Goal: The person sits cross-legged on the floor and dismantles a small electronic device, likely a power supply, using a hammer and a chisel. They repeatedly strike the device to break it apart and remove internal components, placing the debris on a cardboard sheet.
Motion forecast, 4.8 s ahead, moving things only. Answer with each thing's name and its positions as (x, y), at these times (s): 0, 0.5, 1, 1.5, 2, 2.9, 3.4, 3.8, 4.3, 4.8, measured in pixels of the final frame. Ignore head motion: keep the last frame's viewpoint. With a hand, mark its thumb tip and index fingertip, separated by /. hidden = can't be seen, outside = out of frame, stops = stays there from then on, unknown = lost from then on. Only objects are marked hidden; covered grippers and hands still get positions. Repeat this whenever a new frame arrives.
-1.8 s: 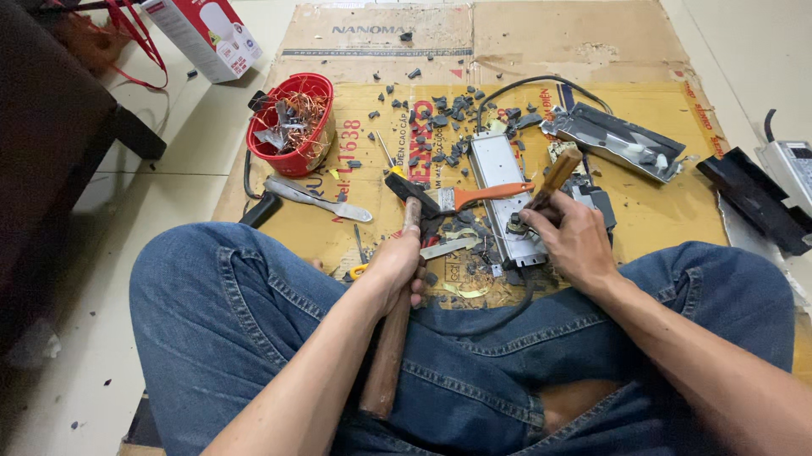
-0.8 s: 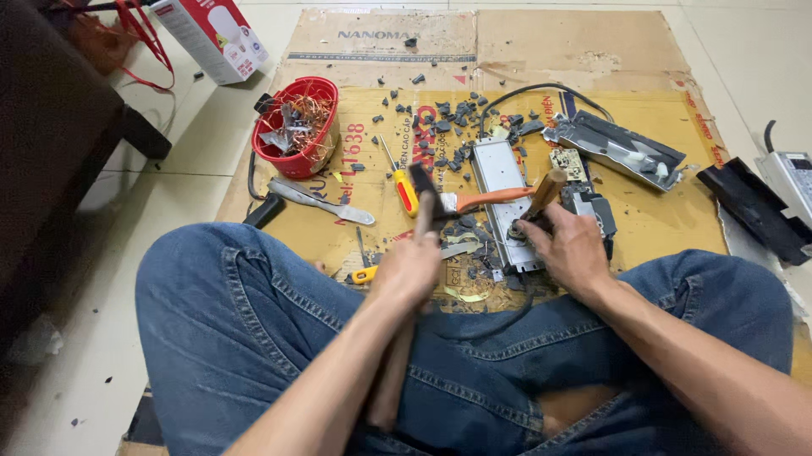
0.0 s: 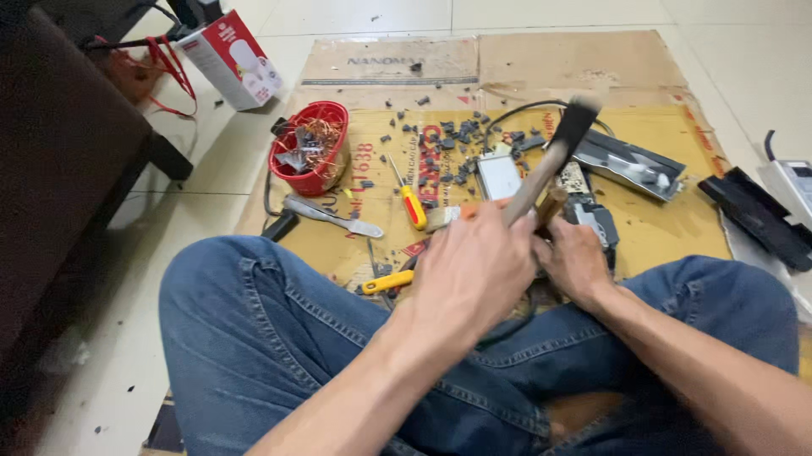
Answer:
wooden-handled hammer: (530, 193) (550, 180) (404, 224) (406, 242) stops
wooden-handled chisel: (548, 209) (552, 213) (557, 217) (557, 210) (494, 260) (480, 279) (508, 277) hidden hidden hidden
small transformer coil: (521, 238) (521, 238) (521, 238) (521, 238) (524, 246) (528, 259) (527, 261) (526, 261) hidden hidden
silver power supply: (502, 187) (502, 187) (502, 187) (502, 187) (500, 202) (512, 224) (517, 219) (507, 216) (508, 212) (508, 207)
left hand: (519, 220)/(502, 235) (531, 198)/(507, 224) (434, 201)/(425, 227) (490, 191)/(481, 207) (487, 267)/(491, 264) (474, 288)/(485, 283) (503, 283)/(517, 277) (504, 286)/(517, 280) (515, 276)/(515, 285) (533, 271)/(524, 270)
right hand: (531, 235)/(542, 233) (536, 240)/(544, 241) (519, 239)/(530, 244) (525, 223)/(539, 242) (518, 254)/(514, 230) (527, 267)/(525, 251) (522, 268)/(524, 251) (521, 269)/(529, 254) (519, 271)/(532, 257) (521, 266)/(535, 260)

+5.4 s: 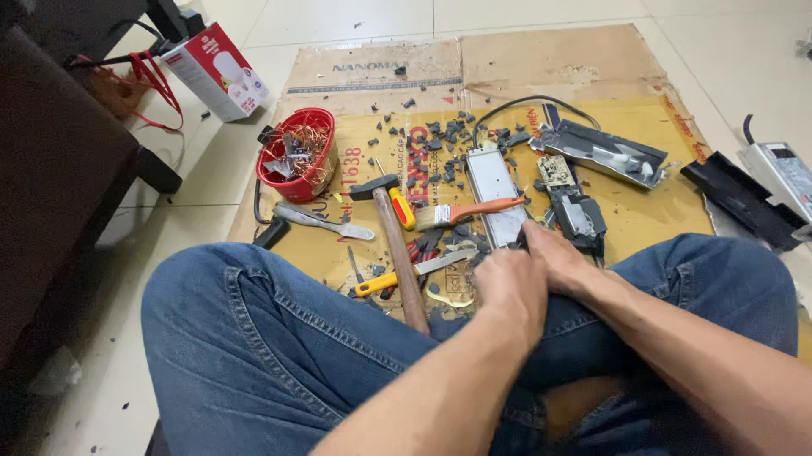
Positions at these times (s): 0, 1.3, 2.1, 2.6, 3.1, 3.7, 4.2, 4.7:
wooden-handled hammer: (397, 247) (397, 247) (396, 232) (394, 239) (396, 240) (391, 233) (484, 201) (500, 238)
wooden-handled chisel: hidden hidden (527, 200) (558, 217) (545, 212) (535, 208) stops
silver power supply: (497, 203) (494, 185) (486, 197) stops
left hand: (525, 266)/(524, 272) (505, 242)/(486, 241) (433, 263)/(397, 233) (415, 262)/(395, 234) (415, 264)/(397, 236) (417, 250)/(401, 247) (495, 230)/(482, 263) (524, 240)/(506, 270)
right hand: (517, 259)/(524, 246) (518, 254)/(510, 224) (509, 243)/(519, 242) (517, 238)/(527, 242) (514, 238)/(528, 248) (507, 242)/(524, 249) (511, 245)/(528, 244) (521, 240)/(519, 236)

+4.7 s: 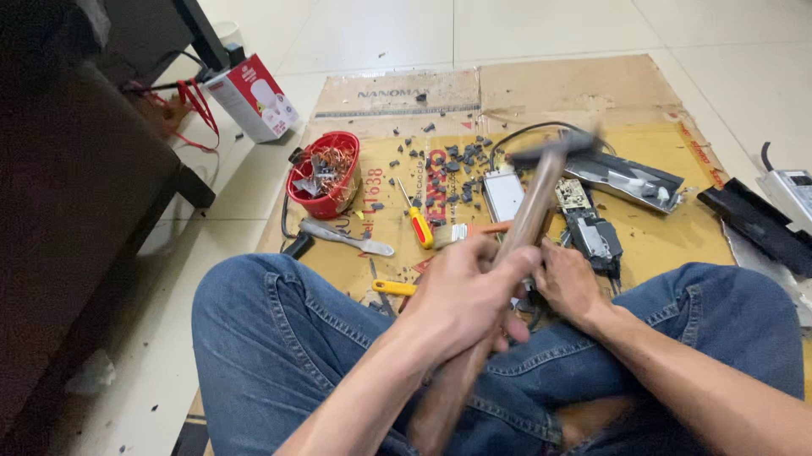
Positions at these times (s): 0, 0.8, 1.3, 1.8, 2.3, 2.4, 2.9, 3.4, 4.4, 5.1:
wooden-handled hammer: (514, 253) (521, 250) (525, 210) (524, 222) (524, 254) (519, 230) (519, 252) (530, 233) (512, 233) (510, 228)
left hand: (536, 255)/(520, 283) (521, 264)/(496, 304) (531, 241)/(510, 280) (544, 250)/(517, 296) (527, 276)/(508, 313) (537, 251)/(516, 292) (522, 276)/(504, 313) (535, 268)/(510, 298) (523, 261)/(506, 294) (524, 245)/(515, 283)
right hand: (535, 260)/(533, 256) (533, 263)/(532, 256) (525, 264)/(534, 273) (525, 267)/(530, 269) (533, 273)/(535, 268) (534, 268)/(533, 266) (522, 265)/(534, 267) (524, 270)/(527, 263) (526, 261)/(539, 262) (535, 265)/(540, 260)

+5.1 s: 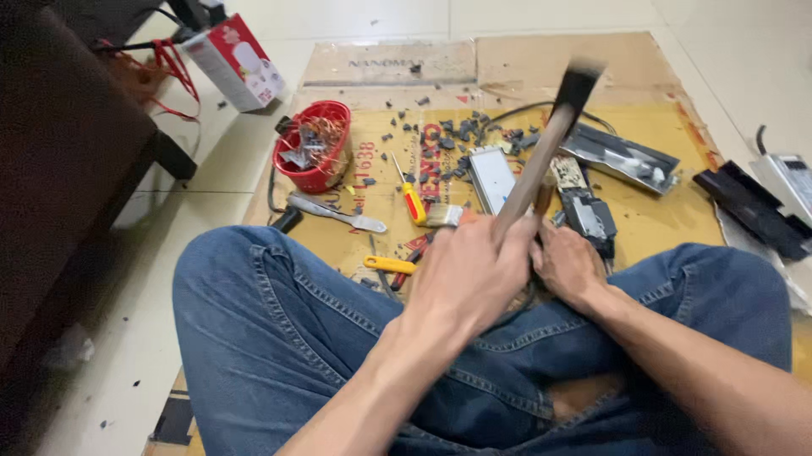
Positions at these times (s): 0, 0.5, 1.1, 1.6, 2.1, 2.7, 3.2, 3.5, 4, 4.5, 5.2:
wooden-handled hammer: (523, 196) (505, 236) (506, 236) (439, 230) (451, 177) (451, 177) (451, 177) (451, 177) (451, 177) (420, 206) (379, 169)
wooden-handled chisel: (543, 205) (542, 206) (546, 206) (536, 204) (525, 219) (509, 239) (542, 234) (544, 233) (560, 223) (462, 222) (375, 221)
small transformer coil: hidden hidden hidden (523, 241) (526, 237) (529, 233) (560, 236) (563, 235) (591, 236) (553, 240) (545, 235)
left hand: (534, 216)/(518, 258) (511, 257)/(494, 284) (511, 255)/(500, 252) (471, 196)/(464, 213) (541, 139)/(524, 138) (503, 238)/(500, 255) (531, 248)/(528, 275) (549, 251)/(525, 266) (558, 237)/(562, 268) (435, 249)/(428, 236) (437, 278)/(445, 259)
right hand: (531, 243)/(537, 238) (525, 244)/(539, 241) (527, 242)/(540, 242) (524, 244)/(538, 239) (524, 256)/(526, 232) (533, 213)/(530, 218) (551, 217)/(538, 234) (562, 223)/(551, 236) (584, 223)/(579, 230) (547, 216)/(551, 233) (547, 212)/(530, 227)

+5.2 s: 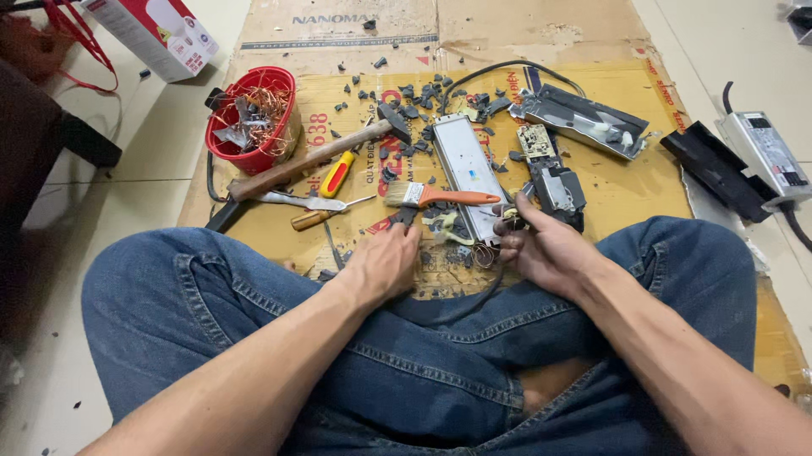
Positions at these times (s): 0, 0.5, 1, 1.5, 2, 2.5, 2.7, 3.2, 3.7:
left hand: (401, 267)/(408, 246) (494, 183)/(458, 199) (492, 222)/(497, 197) (491, 226)/(496, 206) (490, 224)/(498, 203) (493, 226)/(498, 200) (490, 225)/(494, 202) (493, 217)/(496, 202) (491, 225)/(497, 206)
right hand: (513, 194)/(495, 210) (519, 219)/(502, 222) (490, 220)/(484, 228) (498, 220)/(508, 221) (505, 212)/(498, 222) (503, 216)/(501, 219) stops

